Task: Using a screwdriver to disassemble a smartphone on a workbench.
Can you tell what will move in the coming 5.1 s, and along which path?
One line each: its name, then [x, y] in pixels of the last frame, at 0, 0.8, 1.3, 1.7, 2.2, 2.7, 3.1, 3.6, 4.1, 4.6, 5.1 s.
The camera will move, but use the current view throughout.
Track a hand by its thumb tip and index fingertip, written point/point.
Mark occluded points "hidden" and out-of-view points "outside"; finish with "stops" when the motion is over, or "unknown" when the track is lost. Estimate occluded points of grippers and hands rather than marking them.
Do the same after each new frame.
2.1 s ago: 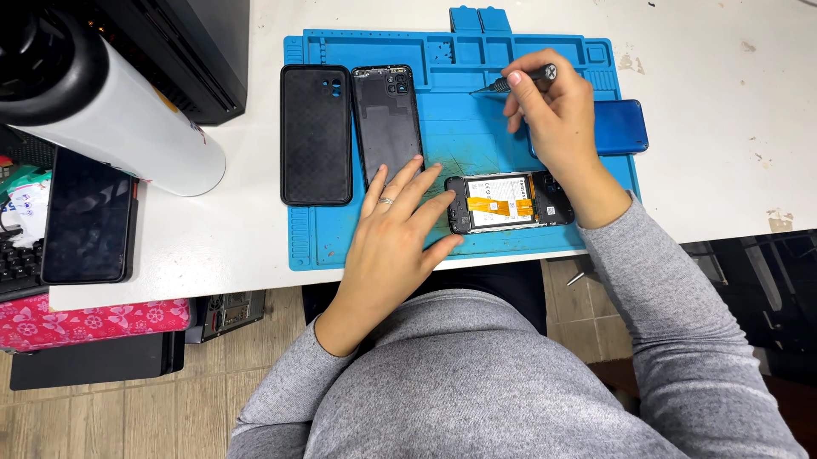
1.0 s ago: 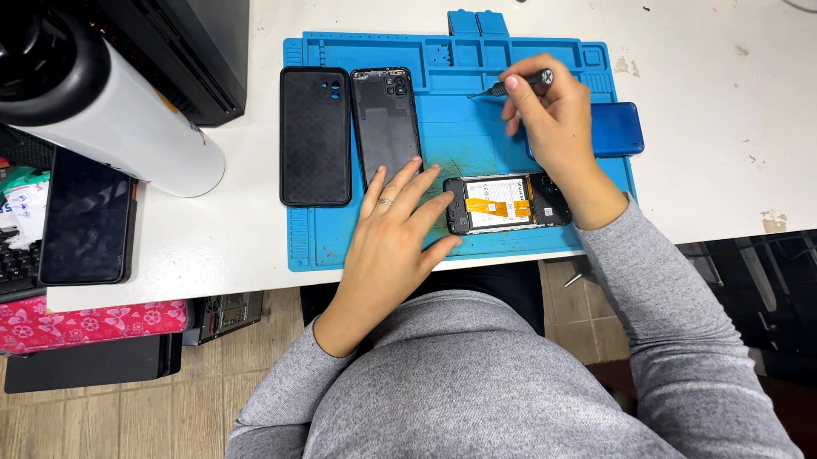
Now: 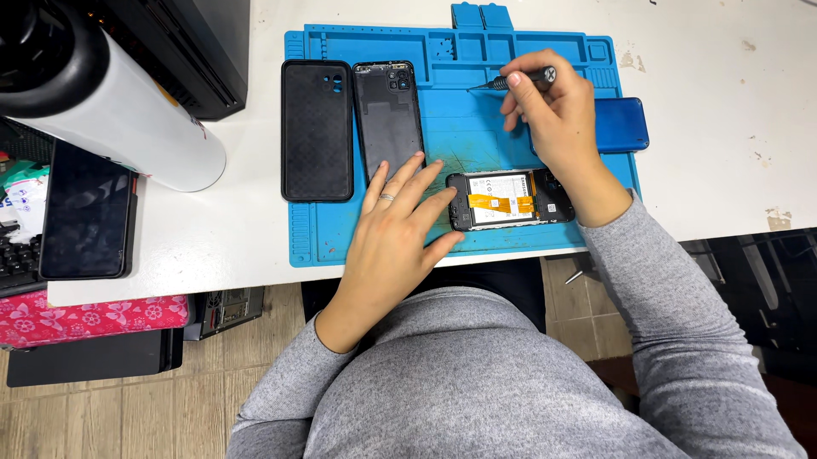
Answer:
black precision screwdriver: [514, 82] [513, 88] [486, 126] [484, 125] [484, 122] [484, 122] [485, 123] [488, 120] [590, 109] [615, 165] [615, 170]
left hand: [462, 234]/[453, 192] [461, 233]/[452, 193] [457, 233]/[451, 192] [456, 233]/[450, 192] [456, 233]/[451, 192] [456, 233]/[450, 193] [456, 232]/[450, 193] [456, 232]/[450, 193] [457, 123]/[450, 127] [478, 78]/[457, 92] [423, 11]/[426, 20]
right hand: [511, 74]/[506, 74] [507, 82]/[503, 83] [484, 138]/[473, 123] [483, 138]/[470, 124] [484, 137]/[471, 122] [482, 137]/[471, 123] [483, 136]/[472, 122] [486, 132]/[476, 117] [580, 105]/[577, 83] [613, 164]/[616, 148] [611, 167]/[615, 150]

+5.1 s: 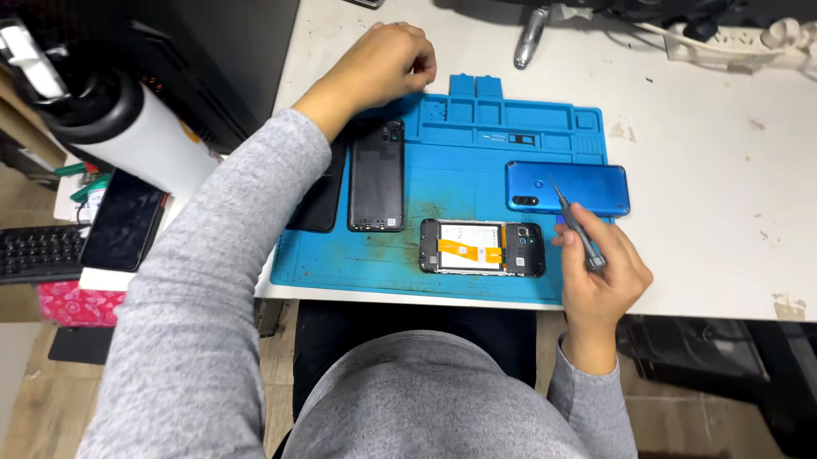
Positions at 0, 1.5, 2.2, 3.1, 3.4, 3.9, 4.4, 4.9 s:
black precision screwdriver: [576, 228] [576, 219] [483, 231] [465, 232] [457, 224] [446, 224] [434, 220] [439, 219]
left hand: [423, 77]/[424, 84] [434, 277]/[423, 217] [428, 269]/[422, 217] stops
right hand: [572, 224]/[576, 209] [560, 213]/[575, 202] [480, 231]/[477, 226] [459, 232]/[461, 230] [444, 228]/[449, 223] [435, 216]/[448, 218] [431, 213]/[423, 208] [434, 213]/[457, 220]

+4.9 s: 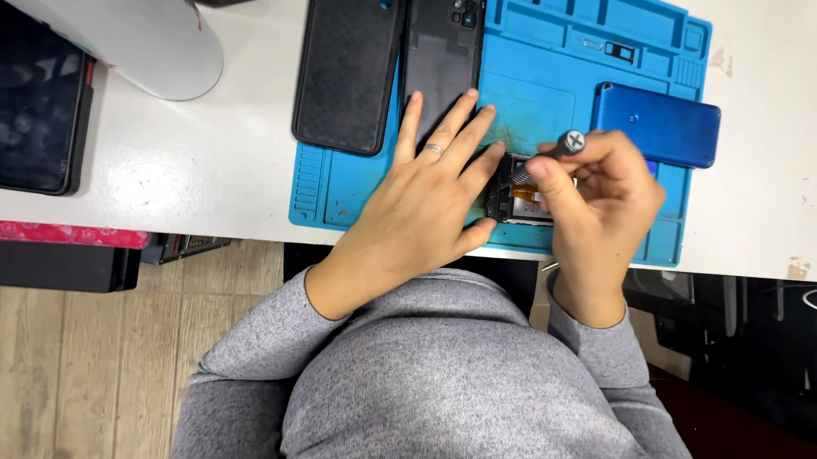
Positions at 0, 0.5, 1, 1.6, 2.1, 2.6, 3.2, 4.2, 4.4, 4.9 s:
black precision screwdriver: [537, 163] [548, 170] [549, 168] [549, 175] [547, 178] [544, 179] [548, 183] [546, 187] [548, 187] [548, 195]
right hand: [532, 155]/[564, 168] [543, 149]/[556, 154] [544, 157]/[557, 153] [556, 170]/[551, 175] [544, 167]/[566, 174] [548, 178]/[555, 174] [541, 186]/[546, 178] [528, 179]/[549, 180] [535, 185]/[533, 181] [541, 192]/[532, 195]

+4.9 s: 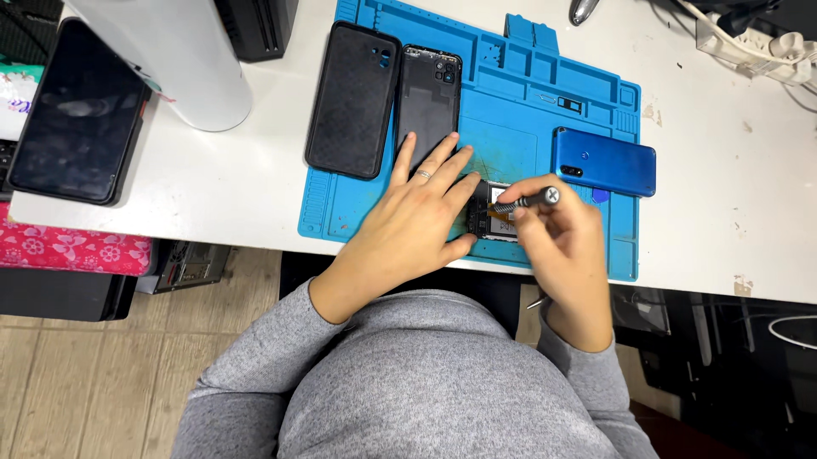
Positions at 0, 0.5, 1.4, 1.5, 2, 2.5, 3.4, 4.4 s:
black precision screwdriver: [517, 204] [524, 208] [520, 196] [522, 201] [521, 202] [523, 196] [512, 249] [528, 224]
right hand: [511, 202]/[505, 205] [519, 202]/[504, 209] [516, 192]/[518, 192] [510, 193]/[516, 196] [507, 202]/[506, 202] [516, 194]/[524, 191] [494, 242]/[505, 233] [521, 227]/[524, 216]

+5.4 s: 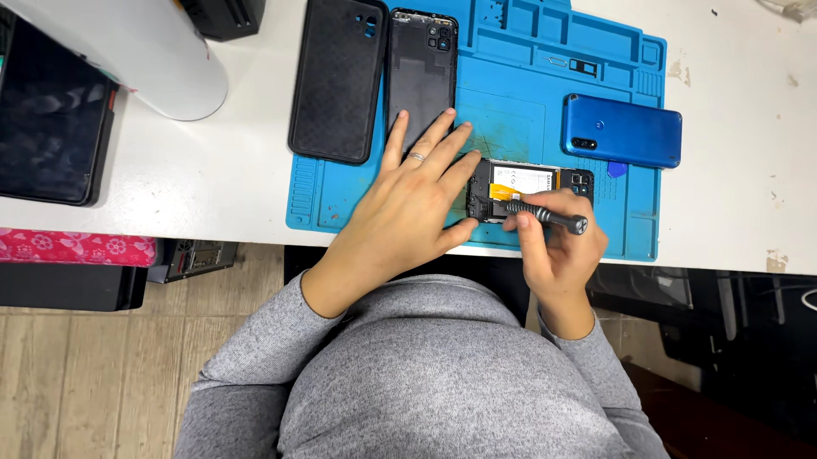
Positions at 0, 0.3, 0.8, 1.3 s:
black precision screwdriver: [535, 213] [540, 213] [523, 230] [515, 243]
right hand: [525, 210]/[529, 201] [536, 211]/[538, 201] [508, 225]/[518, 215] [502, 242]/[509, 227]

